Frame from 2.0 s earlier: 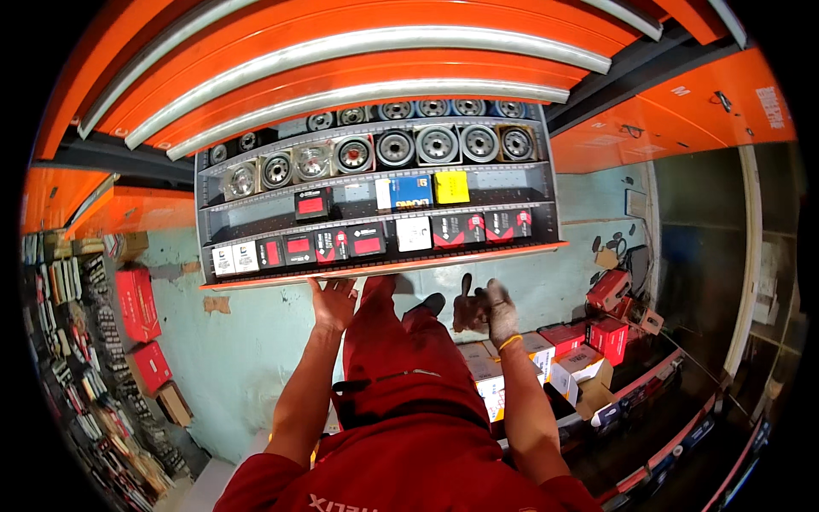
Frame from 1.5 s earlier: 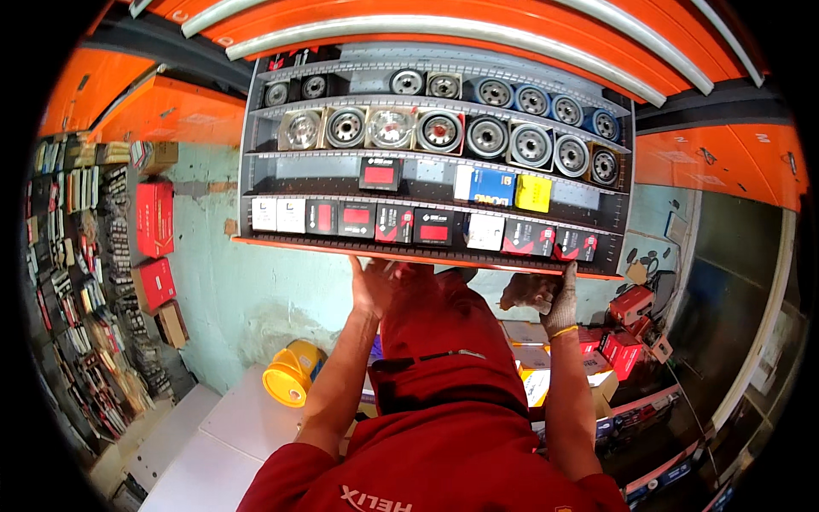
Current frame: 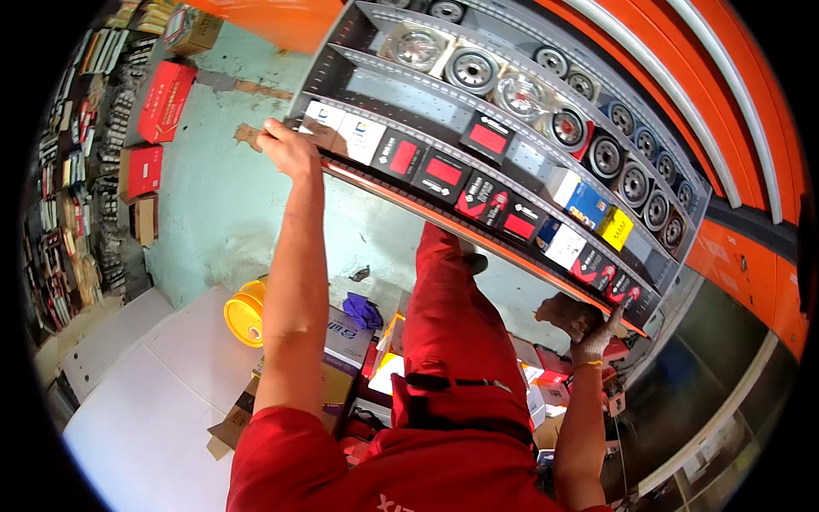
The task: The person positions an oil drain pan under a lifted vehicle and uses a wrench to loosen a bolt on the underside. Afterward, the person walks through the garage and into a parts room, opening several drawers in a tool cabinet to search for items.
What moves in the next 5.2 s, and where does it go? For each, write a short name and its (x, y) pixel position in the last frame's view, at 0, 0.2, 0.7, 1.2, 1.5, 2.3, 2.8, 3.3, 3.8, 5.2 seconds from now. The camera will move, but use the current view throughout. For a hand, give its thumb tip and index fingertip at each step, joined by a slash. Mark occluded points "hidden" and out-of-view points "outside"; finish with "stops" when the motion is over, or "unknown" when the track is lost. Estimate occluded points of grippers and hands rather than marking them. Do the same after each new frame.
orange drawer of round oil filters and boxes: (505, 156) (505, 150) (504, 151) (505, 148) (508, 149) (512, 136) (530, 133) (551, 156) (558, 153) (558, 153)
dirty brown metal part: (566, 315) (567, 315) (565, 316) (565, 314) (563, 315) (561, 315) (561, 317) (556, 317) stops
left hand: (268, 119)/(277, 125) (268, 118)/(274, 123) (267, 119)/(271, 125) (267, 120)/(274, 123) (263, 132)/(275, 124) (277, 126)/(278, 130) (270, 134)/(270, 140) (254, 130)/(257, 142) (374, 204)/(372, 204) (429, 237)/(426, 228)
right hand: (621, 306)/(597, 293) (621, 305)/(598, 292) (620, 306)/(599, 294) (619, 306)/(597, 293) (620, 304)/(594, 292) (617, 305)/(595, 292) (613, 308)/(588, 298) (601, 313)/(577, 300) (592, 323)/(573, 313) (587, 312)/(571, 309)

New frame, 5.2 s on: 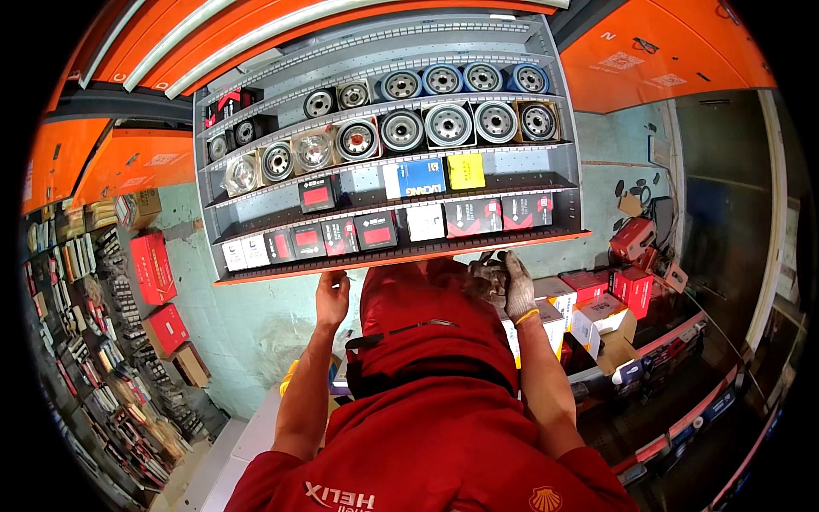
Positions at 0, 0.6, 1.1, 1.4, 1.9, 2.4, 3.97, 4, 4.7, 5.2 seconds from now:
orange drawer of round oil filters and boxes: (388, 151) (387, 150) (383, 150) (383, 149) (391, 157) (398, 208) (382, 213) stops
orange drawer of yellow, white and black boxes: hidden hidden hidden hidden hidden hidden (390, 155) (391, 159) (397, 184) (395, 183)
dirty brown metal part: (486, 279) (486, 279) (485, 277) (484, 273) (481, 271) (486, 312) (493, 358) (492, 355) (492, 351) (492, 346)
left hand: (345, 276)/(342, 271) (349, 275)/(342, 266) (353, 271)/(341, 262) (353, 270)/(343, 261) (354, 265)/(340, 259) (354, 248)/(343, 253) (369, 196)/(367, 195) (370, 200)/(368, 199) (387, 266)/(386, 262) (400, 306)/(397, 299)
right hand: (511, 253)/(500, 257) (511, 251)/(498, 254) (508, 248)/(495, 253) (503, 246)/(493, 252) (499, 243)/(491, 245) (498, 291)/(493, 291) (502, 345)/(501, 342) (501, 343)/(500, 340) (497, 339)/(495, 337) (500, 332)/(498, 330)

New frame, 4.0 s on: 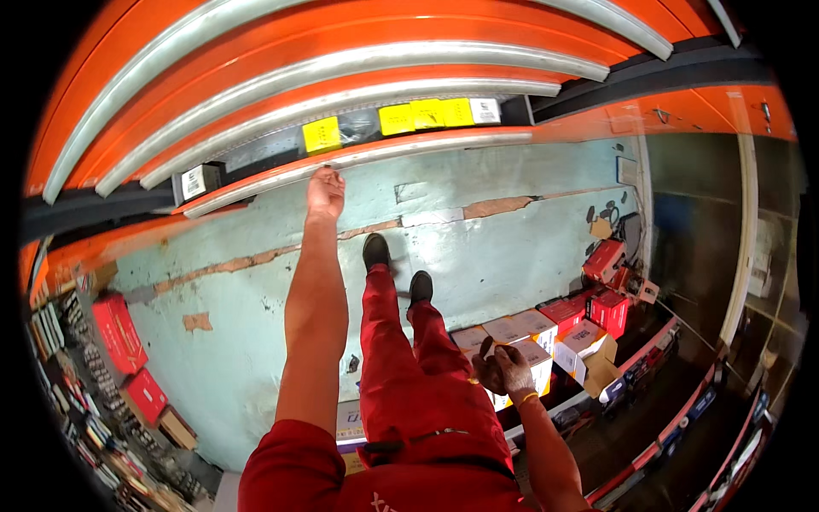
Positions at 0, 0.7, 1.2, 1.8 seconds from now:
orange drawer of yellow, white and black boxes: (353, 145) (359, 169) stops
dirty brown metal part: (488, 367) (488, 361) (486, 357) (483, 342)
left hand: (328, 167)/(326, 166) (344, 252)/(343, 247) (360, 318)/(355, 310) (393, 391)/(386, 386)
right hand: (499, 349)/(495, 348) (494, 342)/(489, 343) (494, 336)/(491, 336) (491, 315)/(490, 316)

